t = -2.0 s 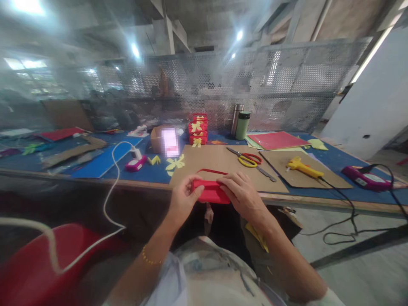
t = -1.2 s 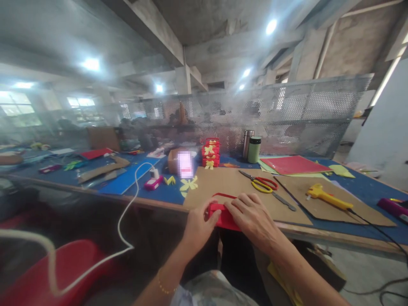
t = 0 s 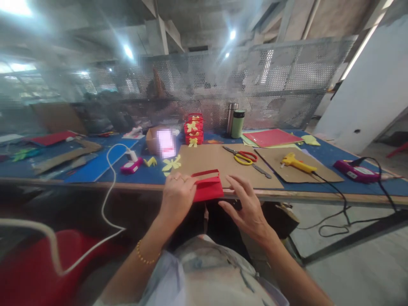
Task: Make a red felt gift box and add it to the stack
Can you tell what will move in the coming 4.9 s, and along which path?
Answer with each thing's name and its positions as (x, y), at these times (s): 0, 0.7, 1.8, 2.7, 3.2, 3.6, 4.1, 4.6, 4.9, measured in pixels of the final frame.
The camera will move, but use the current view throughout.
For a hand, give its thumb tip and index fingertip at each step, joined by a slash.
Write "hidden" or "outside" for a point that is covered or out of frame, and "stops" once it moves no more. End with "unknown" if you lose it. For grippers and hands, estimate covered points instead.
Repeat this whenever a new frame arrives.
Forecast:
red felt gift box: (207, 186) (211, 199) (208, 193) (205, 173) (203, 173) (205, 175) (207, 178) (209, 182) (209, 182)
yellow hot glue gun: (298, 164) (298, 164) (298, 164) (295, 162) (286, 154) (248, 158) (231, 171) (226, 175) (223, 176)
left hand: (193, 182)/(197, 181) (204, 194)/(210, 192) (198, 189)/(206, 186) (196, 171)/(202, 167) (195, 173)/(199, 173) (196, 174)/(200, 175) (199, 176)/(202, 178) (201, 176)/(204, 181) (203, 176)/(205, 181)
right hand: (222, 200)/(224, 175) (215, 207)/(211, 182) (213, 202)/(211, 176) (296, 166)/(298, 170) (283, 158)/(287, 165) (253, 167)/(259, 176) (235, 178)/(230, 175) (230, 181)/(228, 181) (226, 181)/(227, 182)

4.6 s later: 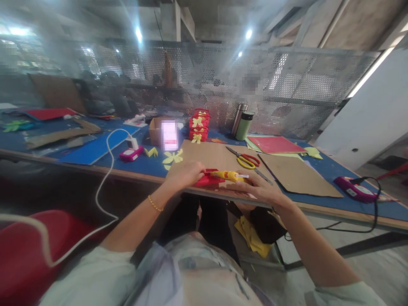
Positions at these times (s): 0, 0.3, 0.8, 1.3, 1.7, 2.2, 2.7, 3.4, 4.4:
yellow hot glue gun: (229, 176) (226, 177) (227, 176) (231, 176) (227, 177) (236, 177) (298, 174) (306, 185) (306, 185)
right hand: (232, 182)/(229, 182) (229, 183)/(228, 183) (230, 185)/(229, 185) (233, 183)/(232, 184) (230, 184)/(232, 186) (241, 184)/(237, 181) (297, 181)/(297, 181) (259, 176)/(254, 177) (210, 186)/(205, 174)

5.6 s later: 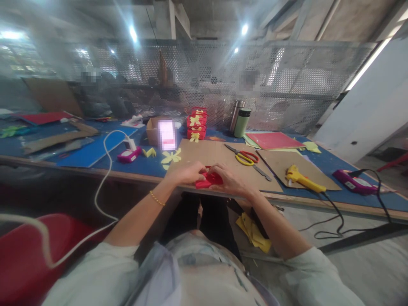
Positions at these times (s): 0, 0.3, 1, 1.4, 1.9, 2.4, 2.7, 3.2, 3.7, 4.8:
red felt gift box: (208, 178) (208, 180) (208, 180) (208, 180) (209, 179) (210, 179) (211, 180) (207, 180) (205, 193) (181, 194)
left hand: (203, 179)/(204, 180) (203, 179)/(204, 180) (203, 179)/(206, 179) (203, 179)/(206, 179) (203, 179)/(206, 179) (203, 179)/(212, 174) (204, 179)/(211, 176) (191, 182)/(190, 184) (200, 187)/(199, 188) (171, 188)/(172, 185)
right hand: (208, 187)/(208, 178) (207, 189)/(207, 178) (207, 192)/(206, 179) (207, 191)/(206, 178) (212, 177)/(211, 177) (216, 188)/(213, 173) (212, 193)/(207, 172) (209, 192)/(206, 174) (207, 203)/(204, 184) (212, 203)/(205, 212)

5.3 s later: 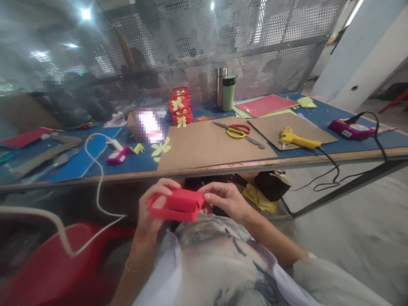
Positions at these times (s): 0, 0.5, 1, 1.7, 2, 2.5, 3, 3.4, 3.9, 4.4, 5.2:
red felt gift box: (178, 204) (182, 208) (187, 201) (190, 181) (197, 181) (202, 176) (202, 177) (199, 173) (200, 146) (194, 141) (180, 123)
left hand: (167, 196)/(171, 198) (172, 201)/(175, 205) (179, 191)/(183, 186) (186, 179)/(187, 180) (193, 177)/(194, 179) (192, 183)/(192, 169) (192, 177)/(193, 174) (188, 170)/(191, 169) (187, 141)/(187, 140) (186, 143)/(183, 138) (178, 123)/(174, 120)
right hand: (204, 197)/(196, 197) (205, 196)/(203, 199) (208, 188)/(206, 193) (214, 176)/(211, 172) (204, 181)/(204, 178) (209, 176)/(206, 173) (209, 176)/(205, 172) (206, 169)/(204, 167) (205, 138)/(204, 139) (203, 130)/(202, 135) (208, 143)/(206, 145)

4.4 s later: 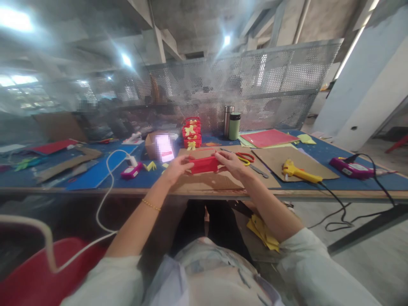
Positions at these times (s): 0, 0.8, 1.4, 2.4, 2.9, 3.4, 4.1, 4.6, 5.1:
red felt gift box: (203, 163) (192, 146) stops
left hand: (196, 165)/(194, 160) (190, 146)/(186, 143) (192, 145)/(187, 144) (201, 149)/(200, 144) (223, 171)/(225, 175) (215, 164)/(214, 174) (226, 186)/(236, 184) (183, 214)/(180, 228) (175, 231)/(178, 228)
right hand: (213, 155)/(212, 159) (216, 167)/(213, 169) (214, 169)/(211, 171) (223, 152)/(218, 162) (226, 158)/(228, 163) (294, 205)/(307, 226) (222, 212)/(233, 225) (237, 214)/(246, 233) (232, 222)/(229, 227)

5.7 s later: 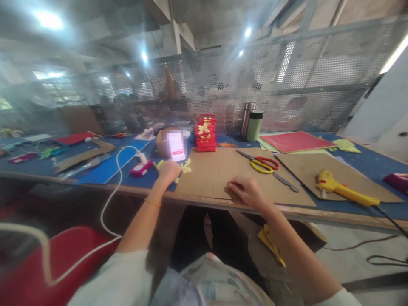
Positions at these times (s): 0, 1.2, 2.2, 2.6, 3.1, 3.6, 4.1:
yellow flower cutout: (183, 167) (187, 166) (187, 168) (186, 168) (183, 167) (198, 167) (216, 167)
left hand: (181, 169)/(178, 172) (183, 167)/(186, 170) (187, 171)/(187, 167) (185, 166)/(185, 171) (181, 163)/(181, 167) (175, 159)/(175, 163) (217, 159)/(215, 163)

